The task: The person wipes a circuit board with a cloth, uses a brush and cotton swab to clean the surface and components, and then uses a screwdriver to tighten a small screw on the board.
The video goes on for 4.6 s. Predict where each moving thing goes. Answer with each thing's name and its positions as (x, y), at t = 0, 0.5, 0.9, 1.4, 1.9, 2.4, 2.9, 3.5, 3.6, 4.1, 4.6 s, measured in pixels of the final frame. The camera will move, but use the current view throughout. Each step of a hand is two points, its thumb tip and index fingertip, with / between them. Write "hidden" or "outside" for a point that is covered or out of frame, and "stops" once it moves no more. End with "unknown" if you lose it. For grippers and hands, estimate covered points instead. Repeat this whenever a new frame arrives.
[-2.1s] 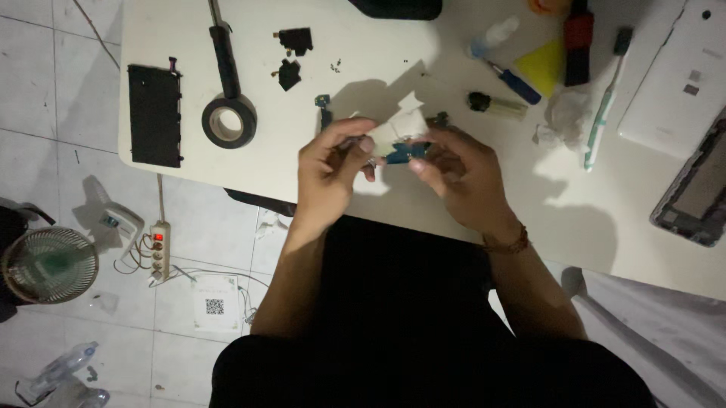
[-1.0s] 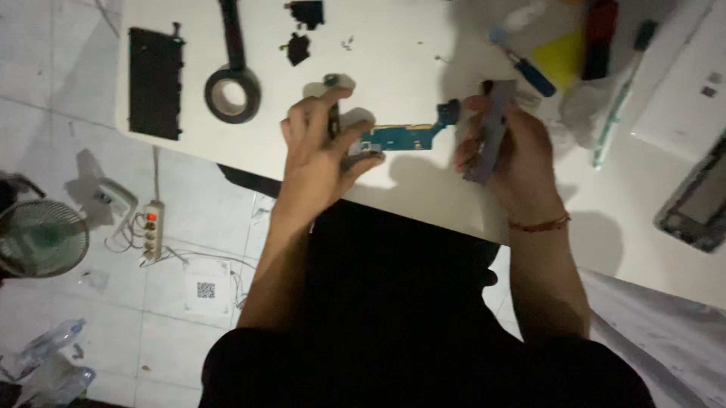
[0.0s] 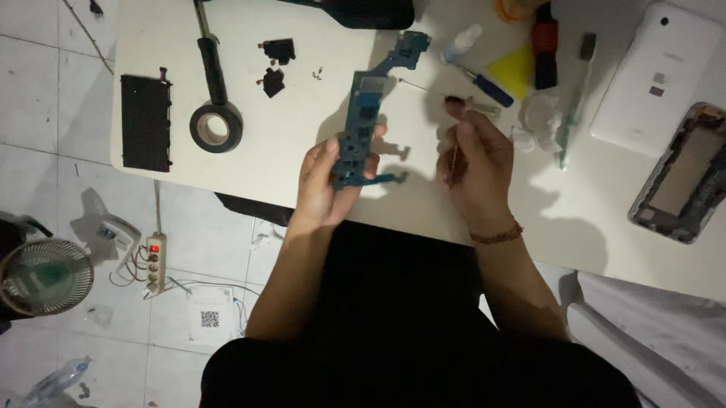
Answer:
blue-green circuit board: (363, 117) (379, 127) (395, 127) (395, 130) (401, 134) (406, 146) (386, 143) (383, 158) (380, 155) (367, 140) (370, 137)
silver metal shield plate: (456, 153) (418, 139) (399, 138) (397, 141) (402, 141) (404, 150) (385, 145) (382, 160) (379, 156) (366, 141) (369, 139)
left hand: (329, 143)/(369, 131) (358, 142)/(375, 117) (378, 147)/(386, 125) (376, 150)/(384, 127) (391, 164)/(388, 134) (389, 163)/(395, 150) (362, 152)/(360, 137) (363, 150)/(361, 137) (347, 149)/(348, 135) (336, 137)/(333, 123) (341, 138)/(334, 120)
right hand: (472, 120)/(452, 111) (432, 140)/(424, 115) (411, 135)/(413, 124) (402, 137)/(407, 124) (405, 141)/(410, 132) (408, 150)/(411, 152) (443, 154)/(441, 138) (416, 163)/(416, 147) (412, 160)/(412, 142) (397, 154)/(395, 131) (400, 152)/(398, 135)

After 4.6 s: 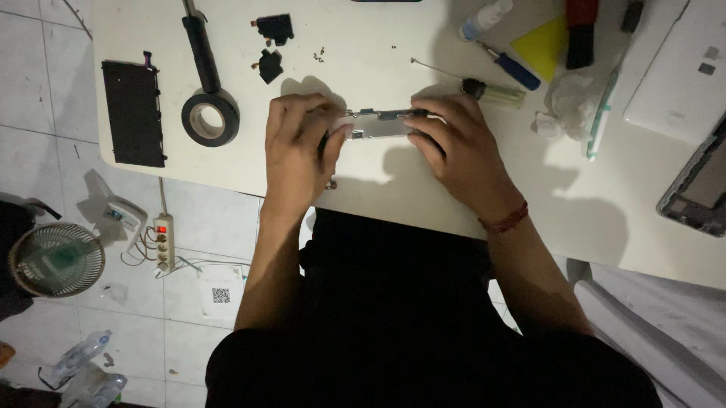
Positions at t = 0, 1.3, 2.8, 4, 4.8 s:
blue-green circuit board: (378, 124) (376, 122) (414, 117) (404, 129) (404, 129)
silver metal shield plate: (377, 126) (374, 124) (414, 119) (402, 131) (402, 131)
left hand: (346, 125)/(337, 105) (357, 146)/(338, 111) (414, 150)/(401, 121) (543, 206)/(536, 190) (355, 112)/(334, 95)
right hand: (411, 139)/(409, 120) (411, 137)/(415, 112) (467, 167)/(478, 147) (565, 182)/(569, 174) (513, 73)/(523, 55)

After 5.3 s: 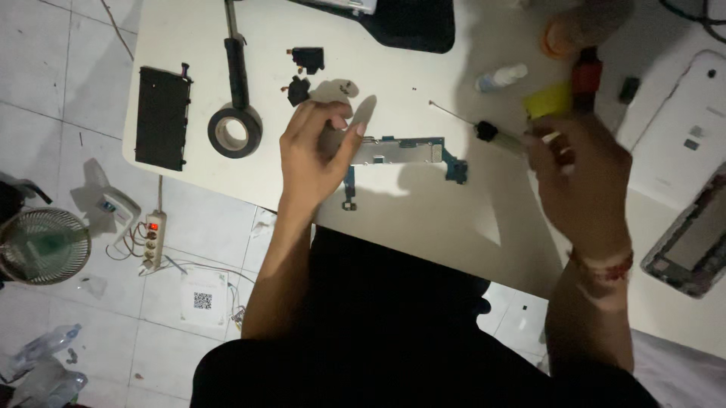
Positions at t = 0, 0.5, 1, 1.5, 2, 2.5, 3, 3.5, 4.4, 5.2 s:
blue-handled screwdriver: (448, 115) (380, 122) (478, 110) (450, 115) (452, 114) (429, 138) (412, 145) (413, 140) (411, 146) (410, 147)
left hand: (358, 125)/(347, 115) (379, 149)/(365, 130) (382, 150)/(370, 123) (380, 142)/(370, 124) (378, 143)/(368, 126) (379, 145)/(371, 118) (378, 143)/(374, 132) (373, 138)/(370, 123) (379, 147)/(374, 133) (377, 144)/(372, 136)
right hand: (528, 141)/(534, 127) (388, 115)/(389, 107) (457, 102)/(464, 90) (446, 114)/(450, 101) (448, 112)/(453, 99) (422, 140)/(424, 127) (405, 148)/(407, 134) (410, 142)/(412, 128) (404, 146)/(405, 134) (404, 151)/(405, 136)

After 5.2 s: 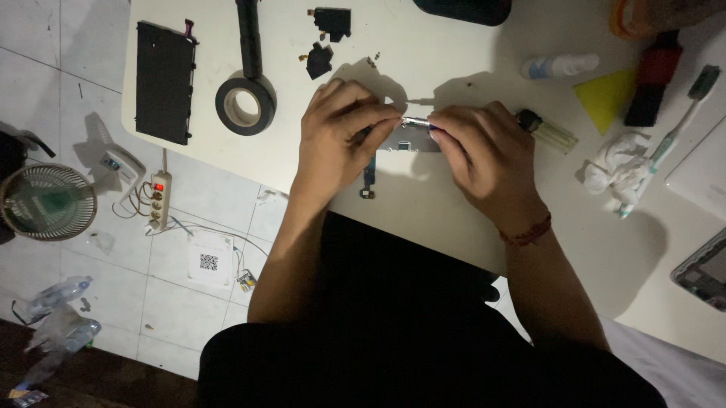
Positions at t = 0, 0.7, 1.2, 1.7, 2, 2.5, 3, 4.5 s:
blue-handled screwdriver: (436, 127) (434, 127) (434, 127) (434, 127) (432, 127) (484, 126) (503, 116) (514, 128)
left hand: (399, 123)/(395, 113) (397, 121)/(395, 112) (398, 123)/(394, 113) (399, 124)/(392, 114) (397, 124)/(394, 113) (389, 116)/(387, 87) (383, 115)/(378, 95) (385, 153)/(384, 121)
right hand: (431, 134)/(435, 118) (430, 133)/(433, 117) (429, 133)/(434, 118) (429, 132)/(433, 117) (430, 134)/(432, 119) (467, 130)/(487, 116) (499, 123)/(530, 114) (517, 137)/(535, 124)

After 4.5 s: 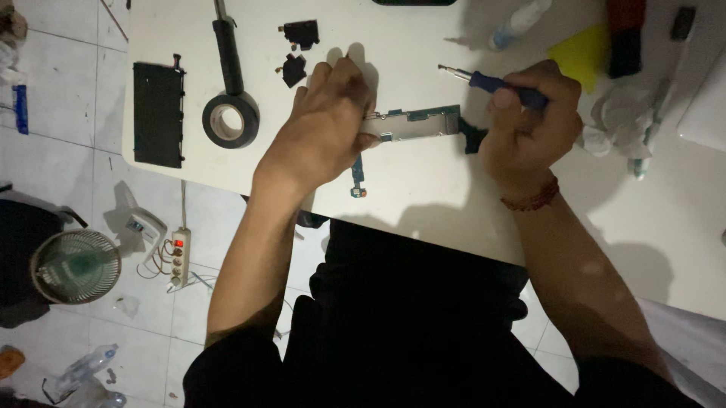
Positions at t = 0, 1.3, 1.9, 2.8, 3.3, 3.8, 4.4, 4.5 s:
blue-green circuit board: (408, 124) (428, 156) (434, 144) (442, 143) (443, 142) (434, 147) (434, 153) (433, 154)
blue-handled screwdriver: (497, 86) (531, 118) (527, 110) (524, 113) (513, 95) (470, 106) stops
left hand: (372, 145)/(364, 112) (388, 171)/(393, 165) (396, 148)/(400, 144) (399, 150)/(399, 135) (406, 161)/(413, 140) (403, 172)/(405, 142) (408, 179)/(417, 152) (408, 182)/(418, 153)
right hand: (501, 93)/(519, 79) (550, 148)/(561, 121) (542, 140)/(555, 112) (537, 148)/(549, 118) (527, 119)/(544, 99) (458, 109)/(470, 96) (468, 106)/(477, 93) (468, 104)/(478, 91)

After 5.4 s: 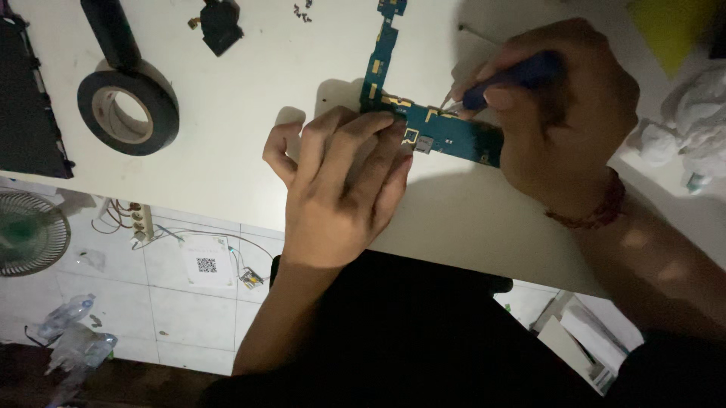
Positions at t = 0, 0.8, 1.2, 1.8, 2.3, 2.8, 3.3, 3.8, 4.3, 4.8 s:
blue-green circuit board: (438, 131) (437, 131) (436, 132) (422, 122) (420, 121) (421, 121) (421, 122) (421, 122) (420, 122) (435, 129)
blue-handled screwdriver: (501, 84) (498, 88) (498, 89) (478, 135) (468, 142) (468, 143) (470, 144) (468, 147) (466, 147) (519, 96)
left hand: (408, 162)/(395, 132) (409, 160)/(396, 129) (411, 159)/(396, 130) (417, 173)/(396, 156) (415, 175)/(408, 173) (414, 175)/(409, 170) (415, 173)/(410, 171) (415, 171)/(406, 171) (416, 174)/(410, 166) (416, 173)/(409, 160)
right hand: (503, 71)/(509, 55) (486, 80)/(503, 66) (479, 78)/(496, 61) (464, 141)/(485, 99) (454, 164)/(471, 109) (454, 166)/(468, 113) (454, 164)/(473, 115) (451, 175)/(465, 125) (449, 170)/(465, 119) (507, 118)/(536, 61)

